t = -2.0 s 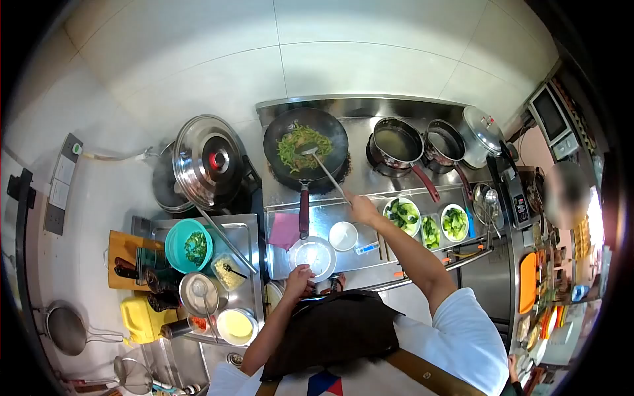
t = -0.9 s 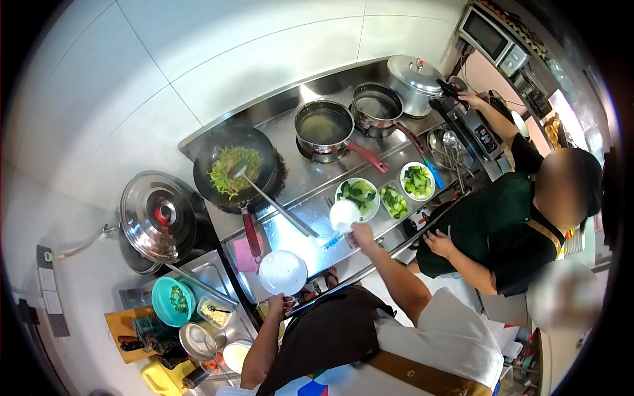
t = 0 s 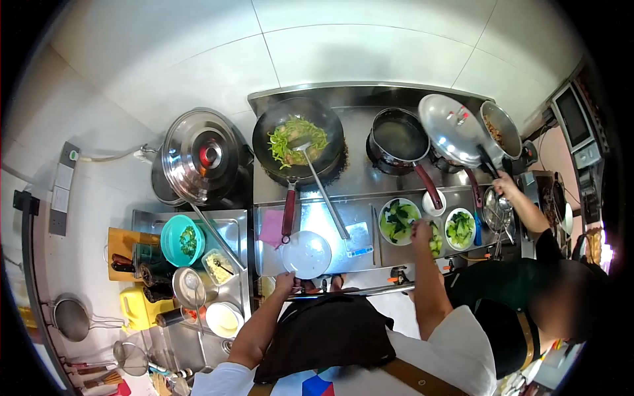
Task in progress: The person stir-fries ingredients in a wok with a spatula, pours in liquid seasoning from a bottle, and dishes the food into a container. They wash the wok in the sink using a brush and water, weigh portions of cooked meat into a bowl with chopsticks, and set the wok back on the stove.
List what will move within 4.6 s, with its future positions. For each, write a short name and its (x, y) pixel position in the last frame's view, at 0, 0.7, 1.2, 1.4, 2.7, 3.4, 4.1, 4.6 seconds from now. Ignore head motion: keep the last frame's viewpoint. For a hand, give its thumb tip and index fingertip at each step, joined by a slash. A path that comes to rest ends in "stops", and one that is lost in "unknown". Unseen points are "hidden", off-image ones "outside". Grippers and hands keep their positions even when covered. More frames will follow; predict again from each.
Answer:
long metal spatula: (323, 190) (308, 179) (317, 178) (322, 174) (322, 177) (316, 199) (326, 176) (331, 159)
large dark sauce bottle with yellow cap: (157, 273) (157, 273) (157, 273) (157, 273) (132, 279) (211, 214) (230, 151) (243, 88)
left hand: (294, 270)/(297, 276) (280, 280)/(284, 281) (168, 308)/(171, 309) (163, 300)/(163, 299) (133, 277)/(131, 282) (184, 218)/(197, 205) (227, 143)/(212, 139) (253, 84)/(239, 82)
right hand: (417, 219)/(416, 222) (308, 222)/(314, 203) (337, 214)/(333, 209) (347, 205)/(344, 195) (344, 206)/(342, 192) (279, 214)/(282, 195) (337, 205)/(341, 198) (341, 191)/(345, 178)

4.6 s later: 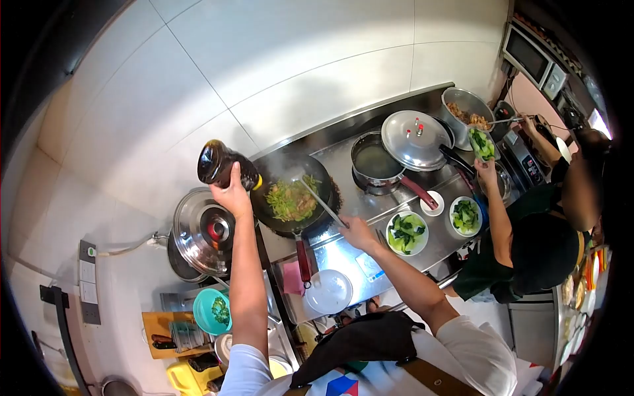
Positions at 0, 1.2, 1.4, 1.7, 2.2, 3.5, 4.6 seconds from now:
long metal spatula: (323, 203) (314, 231) (314, 231) (314, 231) (314, 231) (322, 196) (287, 228)
large dark sauce bottle with yellow cap: (228, 167) (176, 351) (189, 346) (193, 341) stops
smaller dark sauce bottle with yellow cap: (204, 361) (204, 361) (204, 361) (204, 361) (202, 366) (239, 173) (196, 359)
left hand: (235, 163)/(223, 165) (180, 348)/(172, 354) (190, 343)/(181, 350) (200, 342)/(190, 349) (196, 363)/(194, 368) (241, 165)/(230, 164) (187, 360)/(182, 362)
right hand: (341, 228)/(340, 215) (292, 284)/(289, 279) (301, 286)/(299, 279) (303, 287)/(301, 280) (292, 289)/(287, 282) (345, 226)/(340, 212) (289, 258)/(289, 250)

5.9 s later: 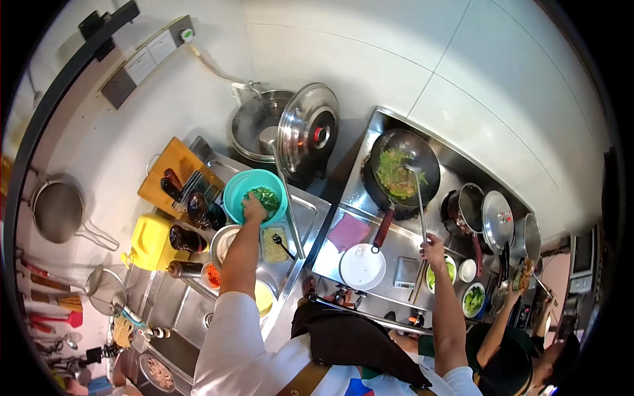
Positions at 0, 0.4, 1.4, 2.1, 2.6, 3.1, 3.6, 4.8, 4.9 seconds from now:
long metal spatula: (420, 203) (419, 205) (436, 205) (473, 192) (438, 182) (446, 211) (446, 219) (446, 212) (430, 200)
black wok with red handle: (403, 168) (403, 168) (403, 168) (403, 168) (403, 168) (413, 168) (415, 176) (407, 173) (406, 173)
handful of chopped greens: (258, 202) (261, 197) (365, 163) (422, 152) hidden hidden hidden hidden hidden
left hand: (265, 213)/(252, 194) (272, 206)/(272, 191) (371, 160)/(370, 155) (425, 154)/(425, 146) (385, 168)/(383, 173) (409, 222)/(405, 225) (405, 237)/(401, 242) (399, 228)/(394, 231) (396, 229)/(392, 232)
right hand: (424, 243)/(427, 233) (422, 244)/(425, 234) (439, 234)/(439, 233) (488, 200)/(489, 208) (448, 207)/(446, 196) (459, 247)/(457, 239) (459, 254)/(458, 246) (457, 244)/(456, 237) (439, 234)/(439, 226)

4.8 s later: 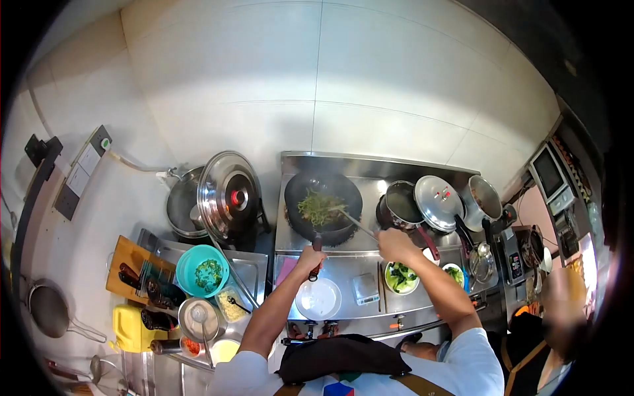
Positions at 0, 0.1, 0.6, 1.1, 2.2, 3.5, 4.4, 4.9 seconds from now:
long metal spatula: (358, 224) (344, 219) (341, 213) (370, 228) (358, 229) (370, 204) (354, 224) (366, 235)
right hand: (381, 247)/(379, 241) (366, 245)/(364, 238) (354, 236)/(352, 228) (400, 239)/(398, 237) (388, 247)/(385, 243) (386, 207)/(389, 208) (385, 248)/(378, 240) (393, 252)/(391, 248)

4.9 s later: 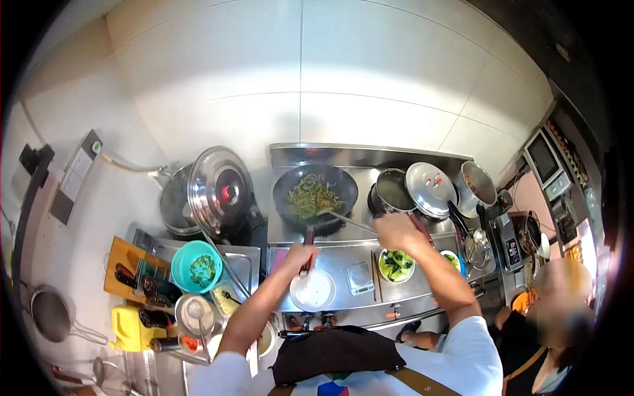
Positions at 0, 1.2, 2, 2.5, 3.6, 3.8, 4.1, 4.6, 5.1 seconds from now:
long metal spatula: (354, 223) (318, 187) (340, 210) (349, 221) (332, 201) (352, 198) (349, 194) (334, 205) (332, 210)
left hand: (319, 251)/(314, 259) (317, 249)/(311, 250) (296, 300)/(297, 303) (300, 300)/(307, 308) (318, 326)/(319, 321) (319, 328)/(321, 322) (319, 325)/(320, 320) (296, 260)/(300, 262) (312, 251)/(310, 256)
right hand: (382, 239)/(380, 235) (327, 202)/(328, 202) (358, 229)/(352, 219) (371, 233)/(364, 228) (350, 218)/(347, 213) (364, 200)/(368, 202) (359, 194)/(361, 197) (358, 235)/(351, 217) (356, 236)/(352, 224)

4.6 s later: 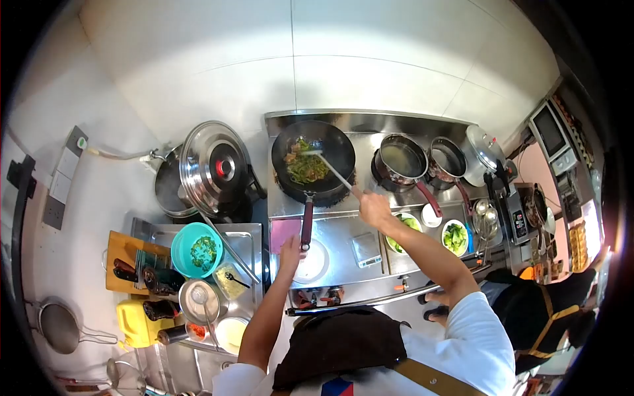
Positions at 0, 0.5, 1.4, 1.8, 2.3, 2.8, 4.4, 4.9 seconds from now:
long metal spatula: (337, 174) (339, 178) (343, 203) stops
left hand: (299, 236)/(303, 237) (316, 225)/(313, 230) (350, 330)/(347, 328) (360, 371)/(349, 366) (421, 382)/(408, 376) (454, 374)/(440, 369) (534, 300)/(528, 309) (522, 320)/(517, 317)
right hand: (364, 206)/(356, 187) (362, 206)/(357, 193) (404, 370)/(402, 372) (411, 370)/(406, 364) outside outside unknown

